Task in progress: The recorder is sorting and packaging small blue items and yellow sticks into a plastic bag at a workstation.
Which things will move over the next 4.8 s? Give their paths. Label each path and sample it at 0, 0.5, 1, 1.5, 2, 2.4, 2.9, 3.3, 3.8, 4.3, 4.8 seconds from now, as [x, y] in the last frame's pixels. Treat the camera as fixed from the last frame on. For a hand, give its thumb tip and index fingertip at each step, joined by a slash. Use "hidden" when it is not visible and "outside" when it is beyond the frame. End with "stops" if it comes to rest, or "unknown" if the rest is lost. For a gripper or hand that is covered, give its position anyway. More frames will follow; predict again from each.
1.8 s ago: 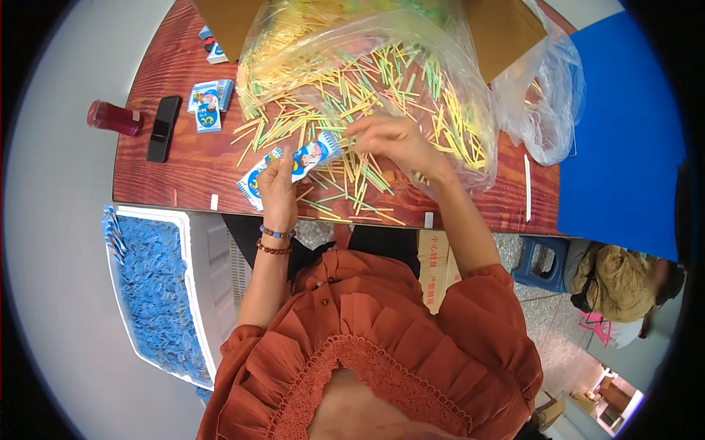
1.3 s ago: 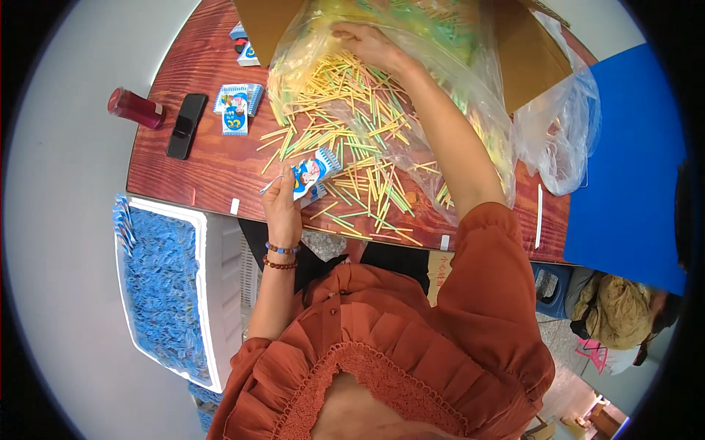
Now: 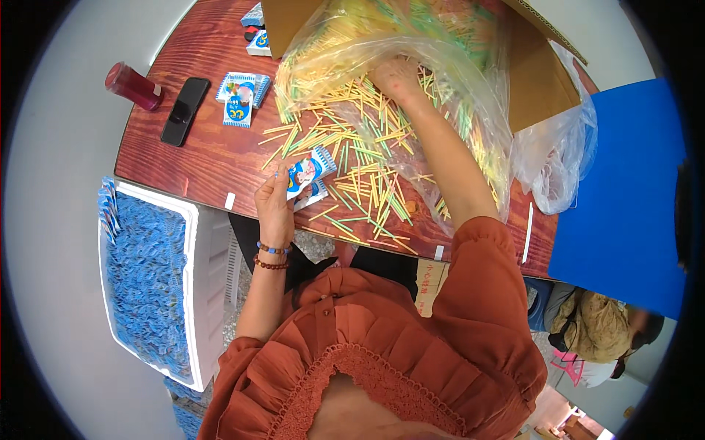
blue and white candy packet: [304, 172] [315, 171] [330, 166] [340, 153] [345, 155] [336, 154] [334, 149] [335, 155] [331, 142] [284, 132] [245, 139]
bunch of yellow and green sticks: hidden [405, 83] [417, 101] [433, 98] [402, 132] [373, 136] hidden hidden hidden hidden hidden
left hand: [281, 169]/[298, 171] [289, 168]/[305, 169] [306, 163]/[318, 168] [316, 151]/[332, 158] [318, 148]/[337, 153] [312, 146]/[336, 146] [308, 142]/[330, 141] [312, 141]/[332, 140] [305, 141]/[325, 136] [268, 140]/[278, 129] [239, 146]/[239, 138]
right hand: [369, 72]/[377, 56] [401, 91]/[409, 84] [414, 88]/[404, 88] [435, 85]/[420, 86] [391, 131]/[368, 126] [370, 138]/[344, 112] [381, 110]/[350, 88] [353, 128]/[334, 103] [361, 125]/[344, 88] [293, 130]/[292, 114] [260, 127]/[264, 129]

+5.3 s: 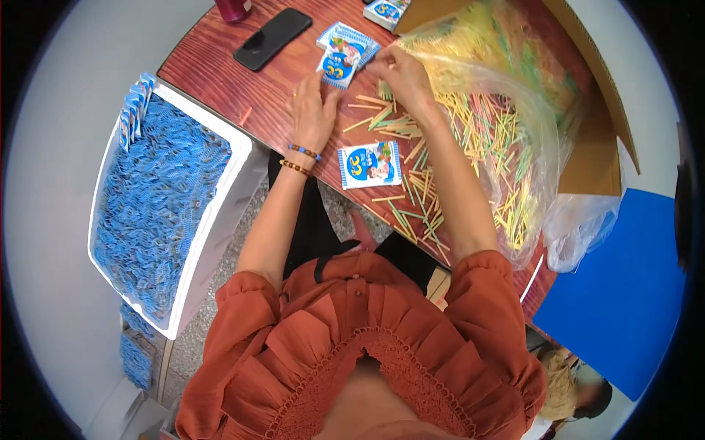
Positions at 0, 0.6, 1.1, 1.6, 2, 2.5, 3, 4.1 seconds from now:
blue and white candy packet: [369, 165] [386, 146] [418, 153] [428, 159] [436, 162] [440, 173] [419, 155] [410, 152]
left hand: [337, 92]/[322, 73] [363, 142]/[355, 121] [394, 136]/[393, 135] [389, 131]/[395, 135] [394, 134]/[405, 144] [402, 141]/[408, 157] [381, 133]/[395, 146] [376, 134]/[386, 145]
right hand: [372, 69]/[381, 65] [398, 140]/[396, 134] [416, 142]/[412, 142] [427, 144]/[419, 143] [435, 172]/[434, 159] [424, 186]/[419, 171] [447, 96]/[456, 88] [460, 112]/[474, 100]

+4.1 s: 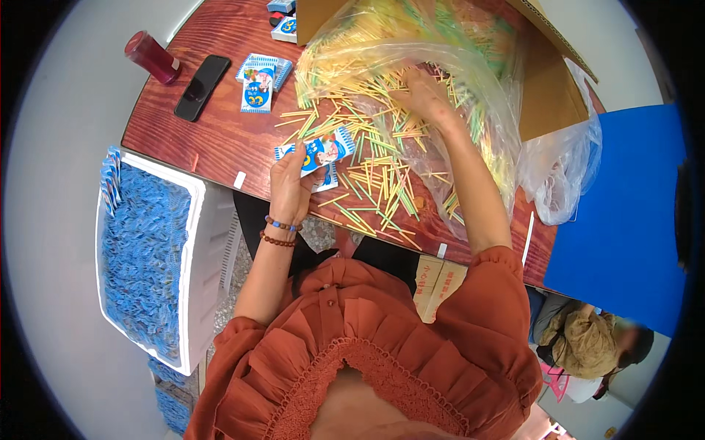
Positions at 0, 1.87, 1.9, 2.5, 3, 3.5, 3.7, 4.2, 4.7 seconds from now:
blue and white candy packet: [323, 151] [365, 135] [366, 135] [368, 134] [369, 121] [369, 118] [365, 119] stops
bunch of yellow and green sticks: [399, 88] [427, 108] [426, 107] [409, 113] [398, 106] hidden hidden hidden hidden
left hand: [301, 143]/[314, 150] [336, 123]/[360, 126] [337, 123]/[360, 125] [338, 121]/[360, 122] [340, 113]/[361, 111] [339, 110]/[361, 107] [340, 107]/[363, 107] [335, 107]/[356, 104] [334, 108]/[354, 103]
right hand: [392, 94]/[404, 78] [416, 106]/[401, 98] [414, 107]/[397, 98] [401, 115]/[383, 99] [414, 97]/[386, 82] [413, 84]/[376, 75] [386, 92]/[378, 71] [407, 94]/[395, 86] [399, 102]/[395, 92]

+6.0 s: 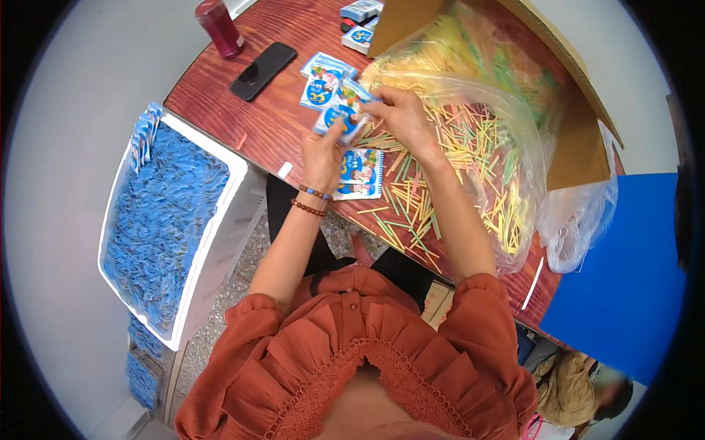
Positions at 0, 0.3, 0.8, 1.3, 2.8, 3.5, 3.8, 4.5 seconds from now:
blue and white candy packet: [344, 111] [323, 92] stops
blue and white candy packet: [358, 167] [358, 167] [356, 164] [361, 157] [411, 180] [401, 177] stops
blue and white candy packet: hidden hidden hidden [356, 175] [367, 155] [367, 156] [369, 157] [373, 158]
left hand: [339, 120]/[347, 114] [306, 110]/[296, 104] [341, 141]/[329, 126] [337, 144]/[332, 134] [379, 158]/[392, 171] [371, 158]/[383, 165] stops
right hand: [365, 107]/[365, 107] [332, 79]/[338, 72] [369, 160]/[379, 148] [376, 144]/[376, 142] [409, 199]/[408, 180] [455, 162]/[454, 144] [460, 153]/[459, 143] [479, 138]/[475, 135]

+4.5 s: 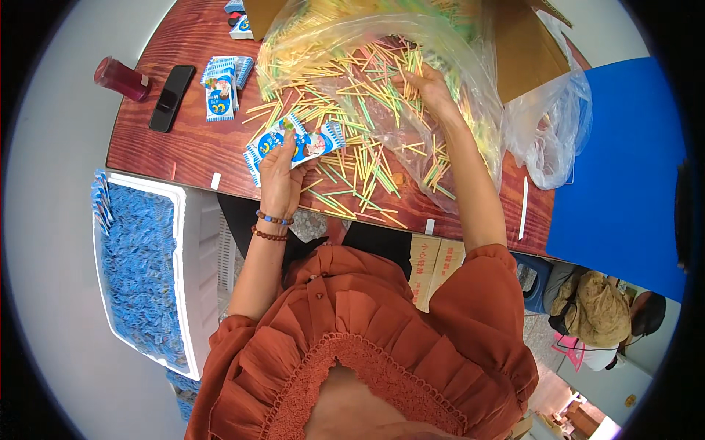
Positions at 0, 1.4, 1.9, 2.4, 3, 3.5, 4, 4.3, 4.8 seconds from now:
blue and white candy packet: [316, 144] [324, 121] [312, 106] [254, 111] [218, 102] [217, 115] stops
blue and white candy packet: [273, 141] [263, 152] [243, 149] [243, 149] [243, 149] [218, 148] [208, 152] [246, 149] [286, 146]
bunch of yellow and green sticks: [412, 69] [376, 98] hidden hidden hidden hidden hidden hidden hidden
left hand: [287, 136]/[303, 142] [294, 115]/[315, 110] [286, 108]/[303, 95] [243, 121]/[256, 102] [210, 128]/[200, 127] [258, 147]/[236, 143] [244, 133]/[240, 132] [269, 131]/[270, 130] [277, 133]/[285, 130]
right hand: [405, 73]/[402, 71] [360, 96]/[347, 74] [349, 82]/[331, 57] [287, 96]/[290, 84] [224, 77]/[238, 74] [339, 103]/[347, 93] [273, 122]/[275, 120] [296, 128]/[298, 125] [315, 135]/[310, 133]

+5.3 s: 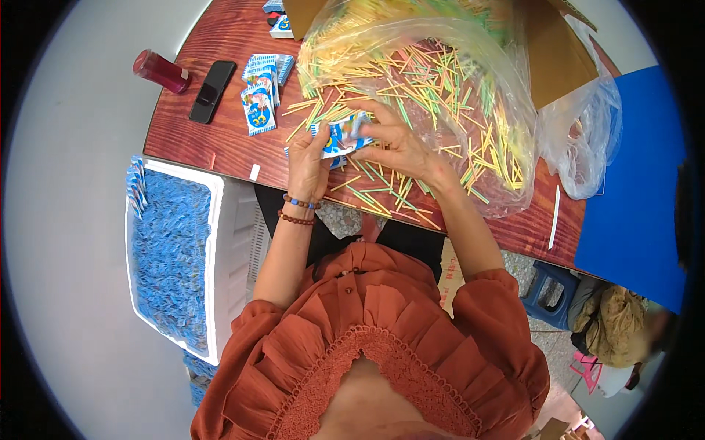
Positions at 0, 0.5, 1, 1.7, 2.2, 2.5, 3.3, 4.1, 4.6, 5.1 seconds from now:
blue and white candy packet: [343, 135] [329, 130] [293, 128] [282, 130] [274, 132] [284, 129] [292, 130] [376, 114] [365, 119] [365, 116]
bunch of yellow and green sticks: hidden hidden hidden hidden hidden hidden [410, 71] [447, 75] [420, 89] hidden
left hand: [323, 124]/[336, 127] [310, 128]/[327, 136] [294, 132]/[314, 138] [293, 132]/[309, 135] [282, 134]/[300, 135] [289, 131]/[305, 135] [289, 134]/[306, 134] [344, 112]/[361, 121] [338, 110]/[361, 113] [346, 108]/[365, 107]
right hand: [359, 156]/[350, 139] [372, 114]/[362, 110] [353, 71]/[354, 56] [358, 78]/[365, 64] [400, 81]/[392, 63] [410, 83]/[413, 63] [412, 87]/[416, 80] [438, 66]/[412, 72] [395, 89]/[376, 82] [399, 88]/[387, 61]

